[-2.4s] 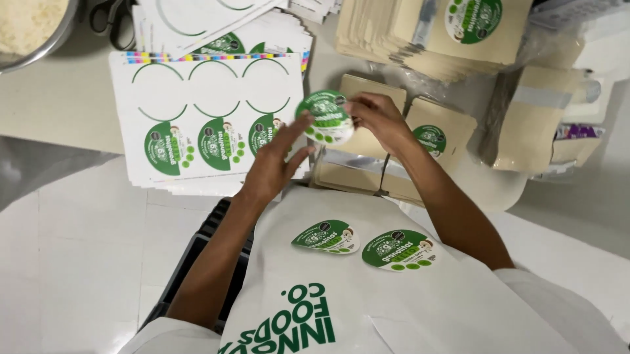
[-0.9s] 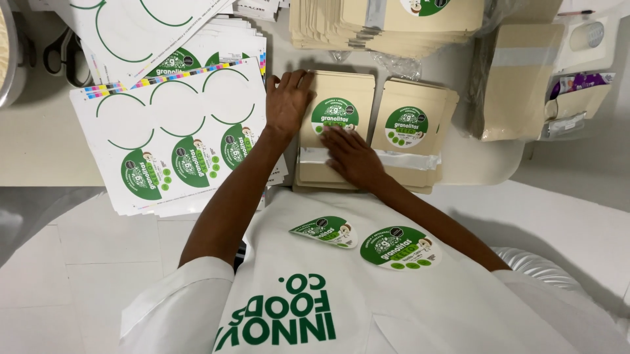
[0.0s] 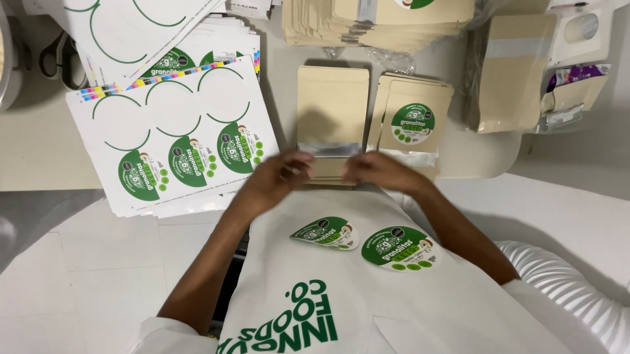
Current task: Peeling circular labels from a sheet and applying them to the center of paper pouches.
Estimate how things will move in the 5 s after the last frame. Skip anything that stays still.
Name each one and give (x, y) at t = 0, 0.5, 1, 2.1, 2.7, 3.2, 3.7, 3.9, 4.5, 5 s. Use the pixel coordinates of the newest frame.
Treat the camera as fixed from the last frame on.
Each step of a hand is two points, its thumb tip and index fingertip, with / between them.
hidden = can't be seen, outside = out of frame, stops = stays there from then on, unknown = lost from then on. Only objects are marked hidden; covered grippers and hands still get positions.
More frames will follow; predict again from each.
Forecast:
round green label: (325, 234) (330, 149) (332, 116) (412, 122) (409, 122) (409, 122) (409, 122) (409, 122) hidden hidden
round green label: (399, 249) (399, 249) (399, 249) (394, 248) (338, 133) (331, 112) (329, 111) (332, 118) (409, 123) (409, 123)
round green label: (240, 147) (240, 147) (240, 147) (240, 147) (240, 147) (240, 147) (240, 147) (240, 147) (240, 147) (263, 138)
round green label: (193, 160) (193, 160) (193, 160) (193, 160) (193, 160) (193, 160) (193, 160) (193, 160) (193, 160) (221, 157)
round green label: (144, 174) (144, 174) (144, 174) (144, 174) (144, 174) (144, 174) (144, 174) (144, 174) (144, 174) (177, 177)
brown paper pouch: (333, 121) (333, 121) (333, 121) (410, 130) (409, 128) (409, 128) (409, 128) (409, 128) hidden hidden
brown paper pouch: hidden hidden hidden (328, 119) (328, 119) (328, 119) (329, 120) (330, 127) (411, 130) (407, 132)
white label sheet: (175, 133) (175, 133) (175, 133) (175, 133) (175, 133) (175, 133) (175, 133) (175, 133) (175, 133) (211, 130)
left hand: (311, 178)/(313, 160) (295, 112)/(305, 135) (315, 101)/(310, 105) (397, 234)/(390, 232) (332, 116)/(309, 96) (315, 102)/(307, 105) (304, 91)/(301, 67) (310, 90)/(309, 83) (280, 173)/(270, 157) (282, 166)/(267, 150)
right hand: (345, 173)/(345, 181) (346, 134)/(345, 136) (346, 104)/(348, 103) (430, 139)/(436, 134) (355, 120)/(358, 124) (350, 106)/(353, 109) (316, 150)/(309, 126) (348, 144)/(366, 119) (436, 127)/(446, 121) (287, 141)/(277, 142)

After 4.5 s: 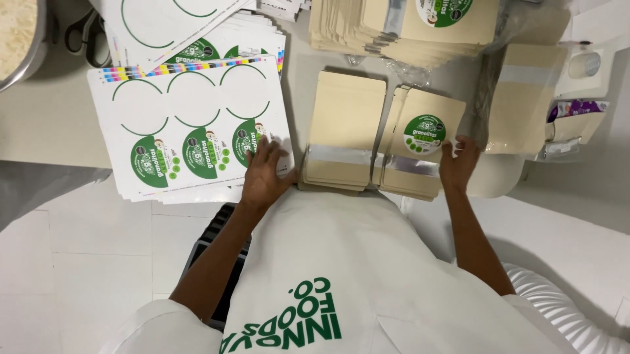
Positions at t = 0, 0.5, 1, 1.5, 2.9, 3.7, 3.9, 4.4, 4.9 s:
round green label: (254, 144) (280, 135) (268, 117) (400, 247) stops
round green label: (206, 152) (236, 150) (259, 153) (300, 139) (321, 240) stops
round green label: (156, 161) (189, 165) (215, 161) (261, 173) hidden (180, 87) (283, 119) (350, 128) (349, 121)
white label sheet: (191, 126) (228, 122) (256, 107) (287, 115) (306, 91) (233, 20) (180, 13) stops
left hand: (295, 170)/(286, 154) (301, 163)/(288, 145) (230, 125)/(239, 125) (363, 217)/(356, 191) (293, 166)/(287, 155) (177, 128)/(175, 112) (269, 146)/(273, 126) (331, 116)/(324, 124) (324, 101)/(320, 83)
right hand: (448, 143)/(458, 138) (308, 139)/(296, 139) (338, 147)/(332, 141) (331, 139)/(329, 139) (306, 159)/(299, 146) (273, 30)/(271, 52) (303, 108)/(307, 112) (365, 125)/(368, 129) (363, 114)/(371, 113)

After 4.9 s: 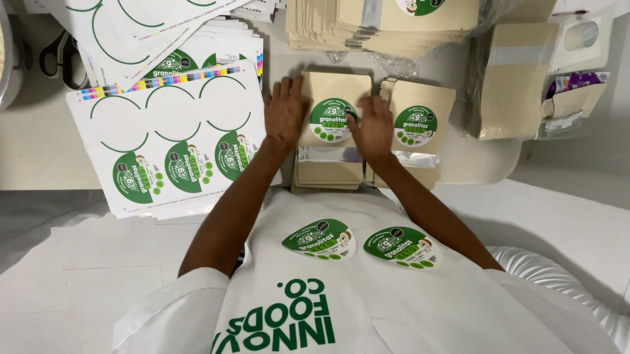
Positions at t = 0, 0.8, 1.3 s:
round green label: (321, 240) (321, 240) (326, 173)
round green label: (333, 120) (403, 120) (417, 136)
brown paper pouch: (333, 128) (404, 128) (416, 142)
left hand: (307, 99)/(301, 82) (329, 198)/(323, 204) (329, 150)/(333, 141)
right hand: (348, 111)/(356, 108) (422, 131)/(429, 127) (337, 161)/(338, 156)

